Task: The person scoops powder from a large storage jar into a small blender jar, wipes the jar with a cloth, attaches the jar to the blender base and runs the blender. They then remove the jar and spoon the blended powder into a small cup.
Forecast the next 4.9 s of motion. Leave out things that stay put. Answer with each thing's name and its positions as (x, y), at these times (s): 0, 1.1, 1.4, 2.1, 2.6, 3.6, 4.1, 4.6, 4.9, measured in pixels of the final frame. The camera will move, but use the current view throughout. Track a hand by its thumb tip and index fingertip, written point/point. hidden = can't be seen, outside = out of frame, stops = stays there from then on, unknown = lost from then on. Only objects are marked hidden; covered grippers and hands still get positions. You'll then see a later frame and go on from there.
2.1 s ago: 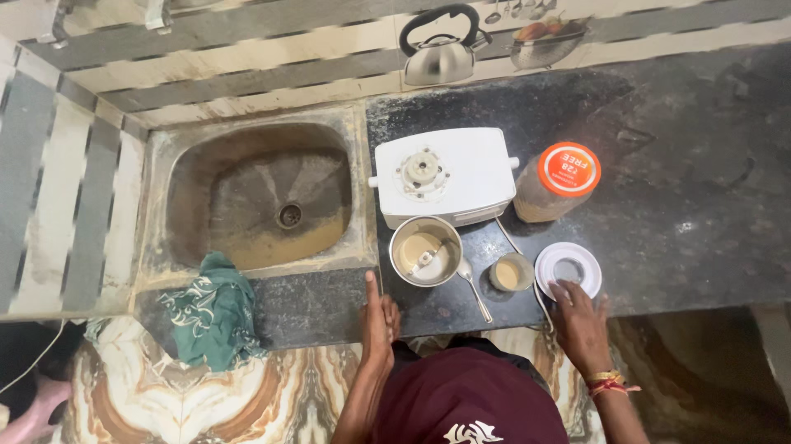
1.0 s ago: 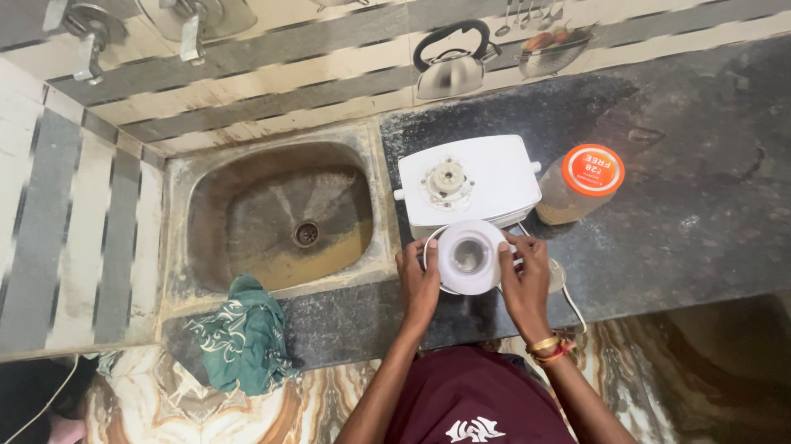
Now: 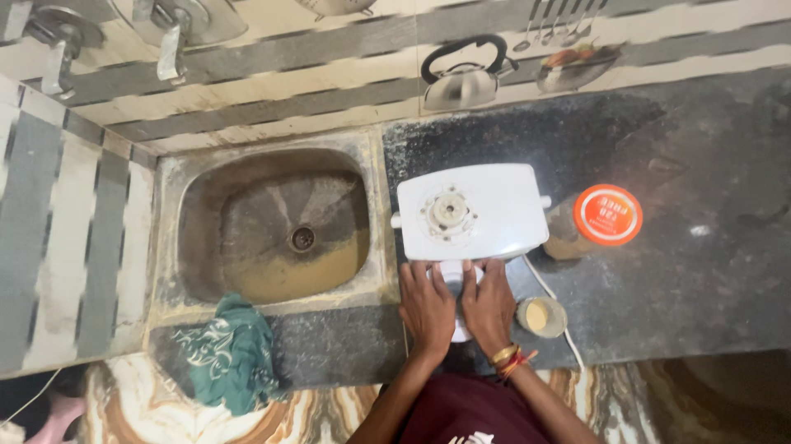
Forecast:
white round blender lid: (455, 294) (466, 261) (466, 184) (455, 174) stops
small steel blender jar: hidden (454, 280) (455, 219) (445, 209) (449, 212) stops
left hand: (437, 266)/(429, 265) (444, 291)/(420, 227) (438, 197)/(422, 144) (430, 179)/(429, 148) (425, 170)/(428, 158) (476, 138)/(462, 129) (475, 138)/(462, 130) (472, 140)/(467, 135) (476, 139)/(469, 131)
right hand: (467, 263)/(478, 267) (447, 320)/(498, 249) (445, 246)/(481, 175) (438, 228)/(468, 166) (430, 227)/(477, 181) (508, 299)/(529, 269) (491, 301)/(508, 260) (462, 302)/(469, 252) (457, 305)/(470, 249)

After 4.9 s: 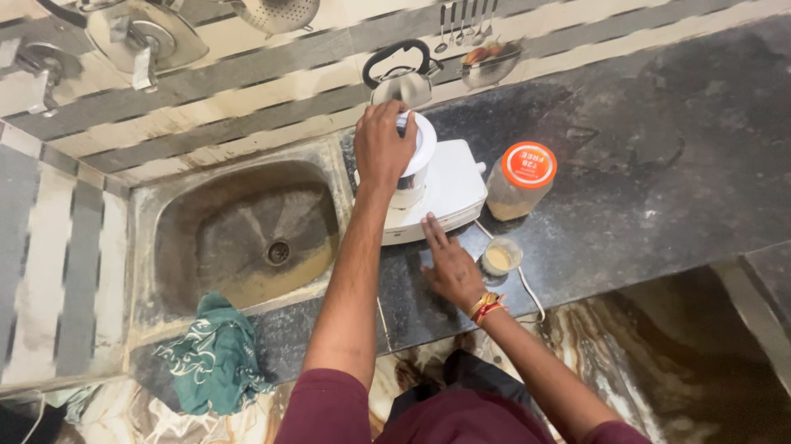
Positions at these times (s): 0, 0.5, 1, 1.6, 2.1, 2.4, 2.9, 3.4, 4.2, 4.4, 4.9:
right hand: (428, 269)/(430, 215) (431, 270)/(427, 219) (442, 271)/(430, 222) (441, 275)/(430, 224) (445, 275)/(436, 246) (444, 279)/(438, 250) (452, 273)/(454, 239) (448, 274)/(451, 243) (446, 279)/(434, 240) stops

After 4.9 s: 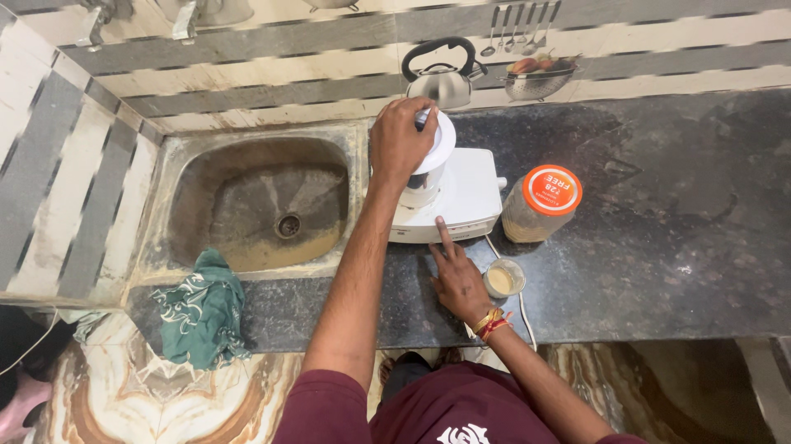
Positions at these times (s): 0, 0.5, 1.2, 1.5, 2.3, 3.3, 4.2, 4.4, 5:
right hand: (437, 283)/(434, 246) (438, 283)/(433, 242) (435, 282)/(434, 239) (439, 299)/(444, 257) (438, 293)/(446, 251) (428, 278)/(437, 226) (434, 280)/(438, 224) stops

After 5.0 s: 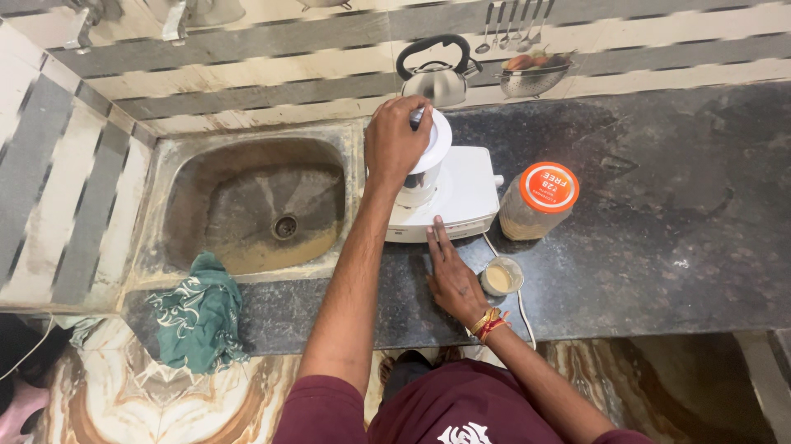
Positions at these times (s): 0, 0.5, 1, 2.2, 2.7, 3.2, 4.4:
right hand: (432, 280)/(434, 225) (437, 296)/(443, 248) (435, 283)/(446, 238) (434, 282)/(430, 241) (437, 282)/(429, 244) (434, 283)/(429, 243) (444, 276)/(459, 238)

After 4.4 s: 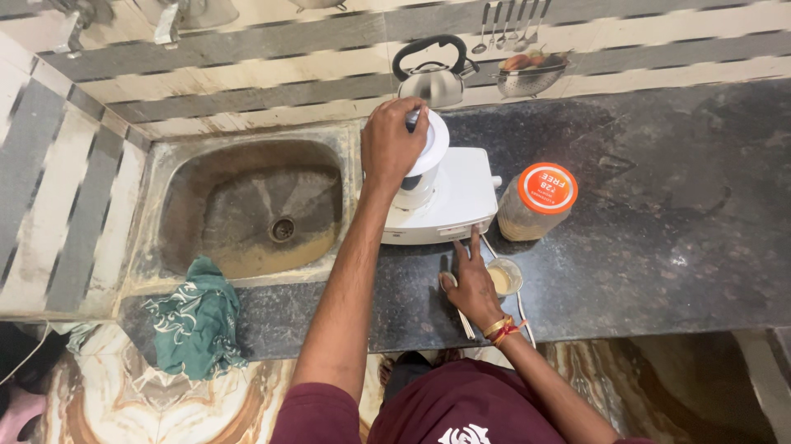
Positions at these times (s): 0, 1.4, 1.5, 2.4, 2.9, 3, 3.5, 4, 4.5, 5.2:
right hand: (443, 278)/(458, 240) (442, 267)/(468, 254) (440, 270)/(466, 255) (425, 289)/(421, 254) (429, 286)/(421, 250) (428, 288)/(421, 250) (430, 287)/(423, 252) (430, 288)/(423, 253) (428, 297)/(434, 258) (436, 286)/(449, 251)

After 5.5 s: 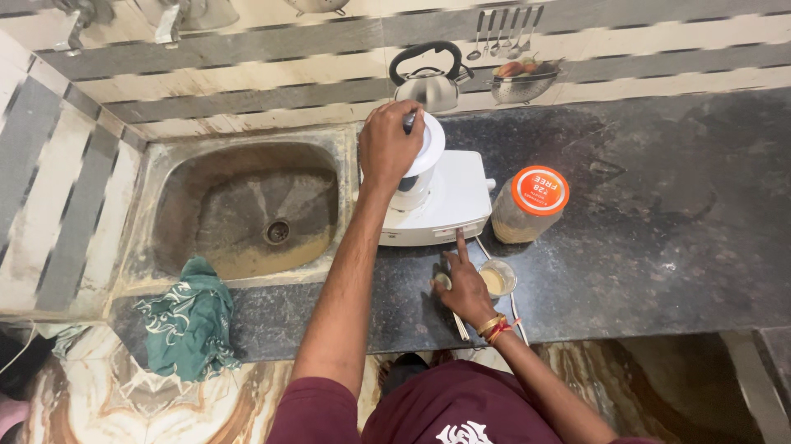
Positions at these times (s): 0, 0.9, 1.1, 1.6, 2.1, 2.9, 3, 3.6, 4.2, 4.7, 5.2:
right hand: (433, 283)/(445, 256) (432, 288)/(428, 252) (434, 285)/(430, 252) (435, 285)/(431, 254) (439, 286)/(432, 254) (434, 301)/(438, 265) (436, 289)/(443, 255) (434, 284)/(444, 250) (428, 283)/(441, 250) (416, 283)/(415, 249) (414, 284)/(417, 256)

